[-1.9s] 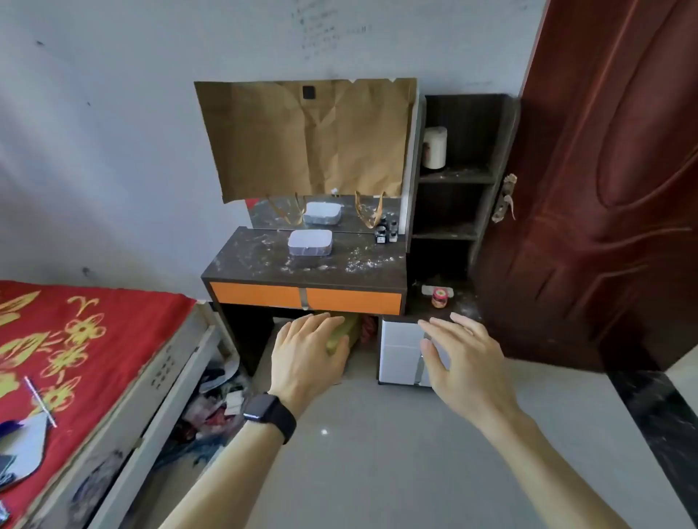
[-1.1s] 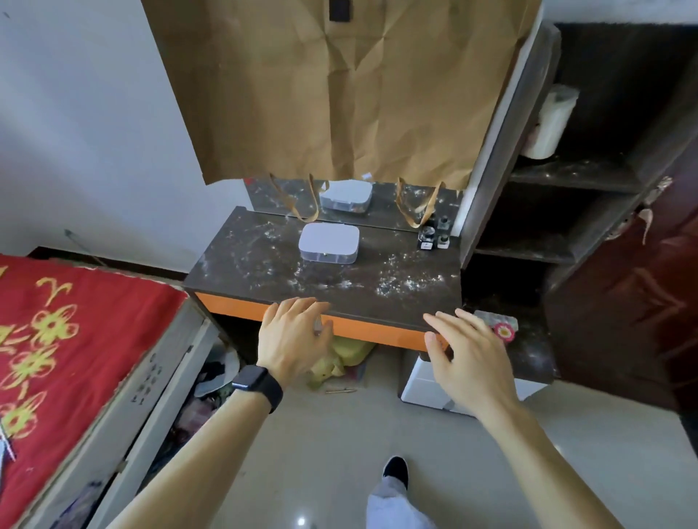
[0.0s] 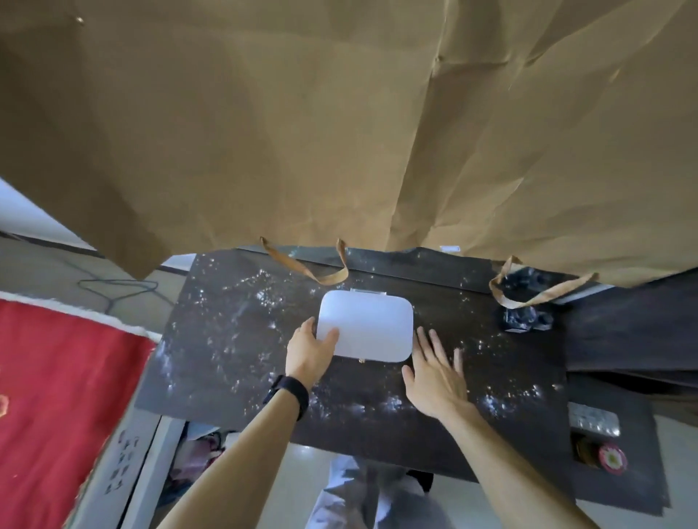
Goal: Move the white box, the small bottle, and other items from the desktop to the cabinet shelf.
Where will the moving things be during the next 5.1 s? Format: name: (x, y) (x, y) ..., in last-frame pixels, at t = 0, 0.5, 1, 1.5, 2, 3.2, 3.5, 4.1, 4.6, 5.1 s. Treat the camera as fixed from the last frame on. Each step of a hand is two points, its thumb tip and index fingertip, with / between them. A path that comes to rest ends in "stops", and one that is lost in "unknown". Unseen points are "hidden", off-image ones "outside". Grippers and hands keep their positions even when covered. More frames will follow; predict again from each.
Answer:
white rounded box: (365, 325) (372, 327) (526, 400) outside outside outside outside stops
flat clear plastic case: (593, 419) (593, 419) (593, 419) (593, 419) (593, 419) (593, 419) (593, 419) (593, 419) (591, 418) outside
small jar with red lid: (606, 457) (606, 457) (606, 457) (606, 457) (606, 457) (606, 457) (606, 457) (606, 457) (608, 457) (657, 488)
left hand: (334, 328)/(322, 323) (346, 332)/(322, 317) (476, 395)/(453, 364) outside outside outside outside (641, 507)/(625, 466) (624, 477)/(601, 435) (693, 510)/(646, 466)
right hand: (405, 360)/(416, 328) (405, 368)/(415, 335) (568, 442)/(555, 421) outside outside outside outside (677, 512)/(666, 488) (615, 441)/(606, 407) outside

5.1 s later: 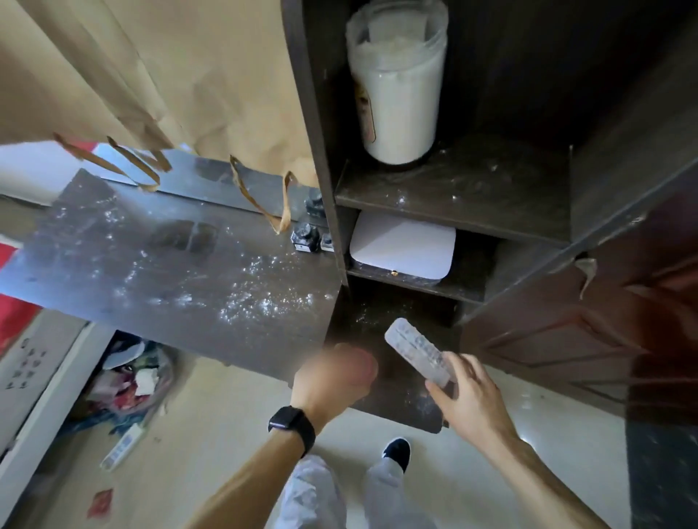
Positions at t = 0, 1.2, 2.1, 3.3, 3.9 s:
flat clear plastic case: (418, 351) (385, 232) (405, 230) stops
small jar with red lid: (358, 368) (304, 298) (320, 297) (373, 236) (365, 236)
left hand: (369, 380)/(353, 349) (319, 312)/(310, 279) (334, 312)/(323, 275) (327, 291)/(331, 221) (329, 290)/(333, 219)
right hand: (428, 387)/(441, 359) (370, 264)/(397, 234) (366, 267)/(391, 237) (360, 256)/(387, 235) (358, 261)/(378, 239)

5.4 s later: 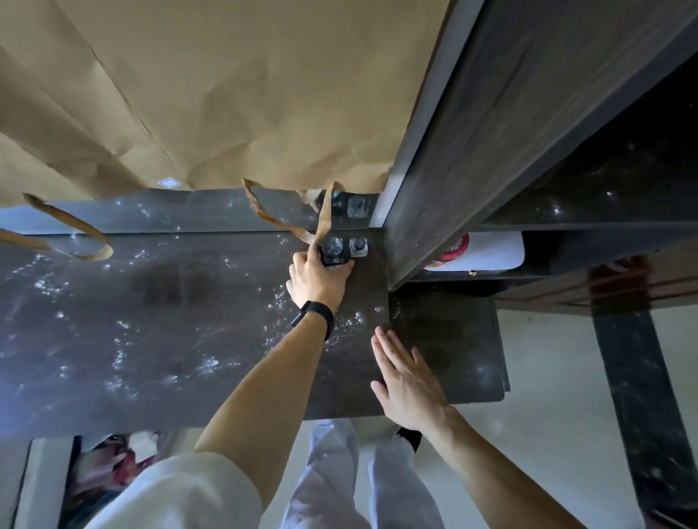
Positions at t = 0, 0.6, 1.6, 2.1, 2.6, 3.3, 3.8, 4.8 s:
black ink bottle: (334, 250) (261, 319) (578, 287) (552, 257) (558, 252) (550, 227) stops
small clear bottle with black cap: (359, 247) hidden (607, 390) (622, 399) (601, 401) (593, 380) (576, 334) (544, 249)
left hand: (351, 259)/(318, 248) (290, 325)/(256, 307) (611, 303)/(551, 280) (563, 267)/(525, 252) (548, 306)/(551, 260) (549, 272)/(542, 226) (499, 318)/(507, 258) (501, 321)/(508, 257)
right hand: (374, 379)/(375, 335) (355, 265)/(353, 245) (605, 393)/(600, 369) (622, 406)/(615, 380) (601, 408)/(593, 382) (595, 387)/(589, 359) (544, 277)/(539, 244) (518, 300)/(541, 251)

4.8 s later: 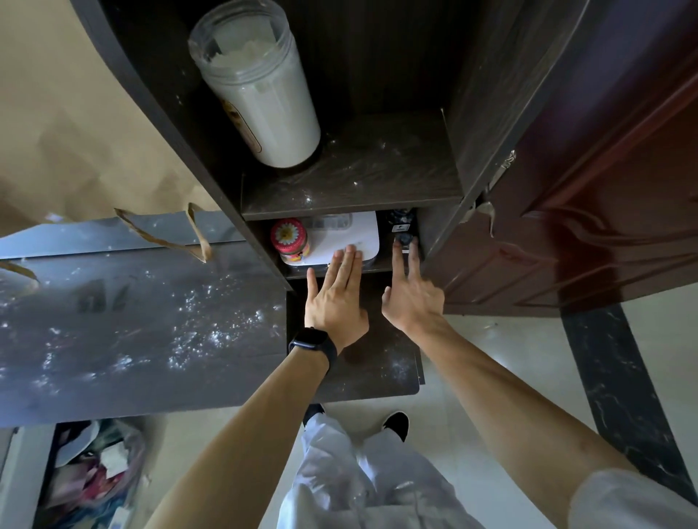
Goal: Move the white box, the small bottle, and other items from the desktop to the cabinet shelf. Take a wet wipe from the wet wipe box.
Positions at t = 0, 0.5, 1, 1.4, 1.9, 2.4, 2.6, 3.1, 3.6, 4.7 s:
left hand: (358, 306)/(354, 249) (367, 291)/(354, 251) (366, 303)/(368, 257) (534, 439)/(555, 407) outside outside outside outside outside outside
right hand: (385, 289)/(397, 243) (387, 280)/(399, 238) (427, 311)/(429, 278) outside outside outside outside outside outside outside

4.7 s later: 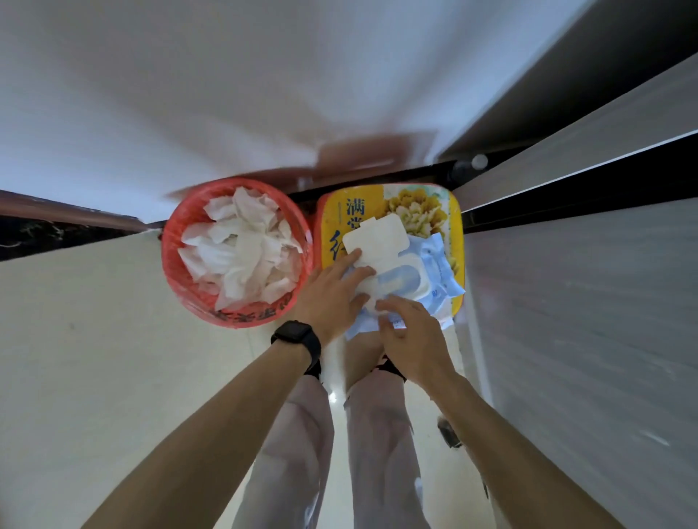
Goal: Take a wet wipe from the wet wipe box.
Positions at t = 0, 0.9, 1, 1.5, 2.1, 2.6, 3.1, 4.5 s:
white wet wipe: hidden hidden hidden (387, 280) (411, 286) (447, 329) (421, 370) (516, 404)
left hand: (363, 293)/(370, 269) (372, 299)/(370, 265) (370, 299)/(370, 265) (375, 298)/(370, 265) (374, 297)/(371, 265) (372, 300)/(371, 266) (402, 285)/(389, 226) (419, 347)/(420, 290)
right hand: (384, 314)/(376, 304) (402, 292)/(404, 290) (405, 289)/(407, 290) (395, 287)/(396, 291) (431, 284)/(427, 280) (497, 344)/(493, 339) (440, 352)/(422, 371) (528, 369)/(521, 371)

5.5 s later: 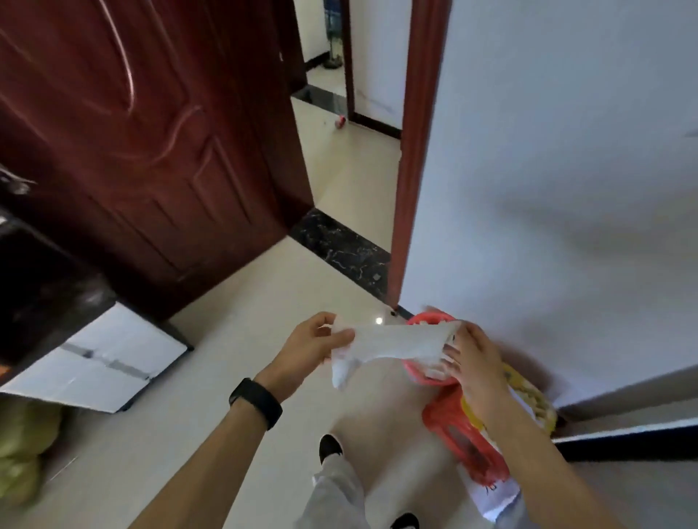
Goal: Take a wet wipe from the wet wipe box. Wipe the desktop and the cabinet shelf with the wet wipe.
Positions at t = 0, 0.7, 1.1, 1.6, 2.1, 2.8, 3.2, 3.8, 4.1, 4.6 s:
white wet wipe: (393, 344) outside outside outside outside outside outside outside outside outside
left hand: (355, 332)/(348, 331) (16, 428)/(24, 389) outside outside outside outside outside outside outside outside
right hand: (456, 328)/(447, 327) outside outside outside outside outside outside outside outside outside

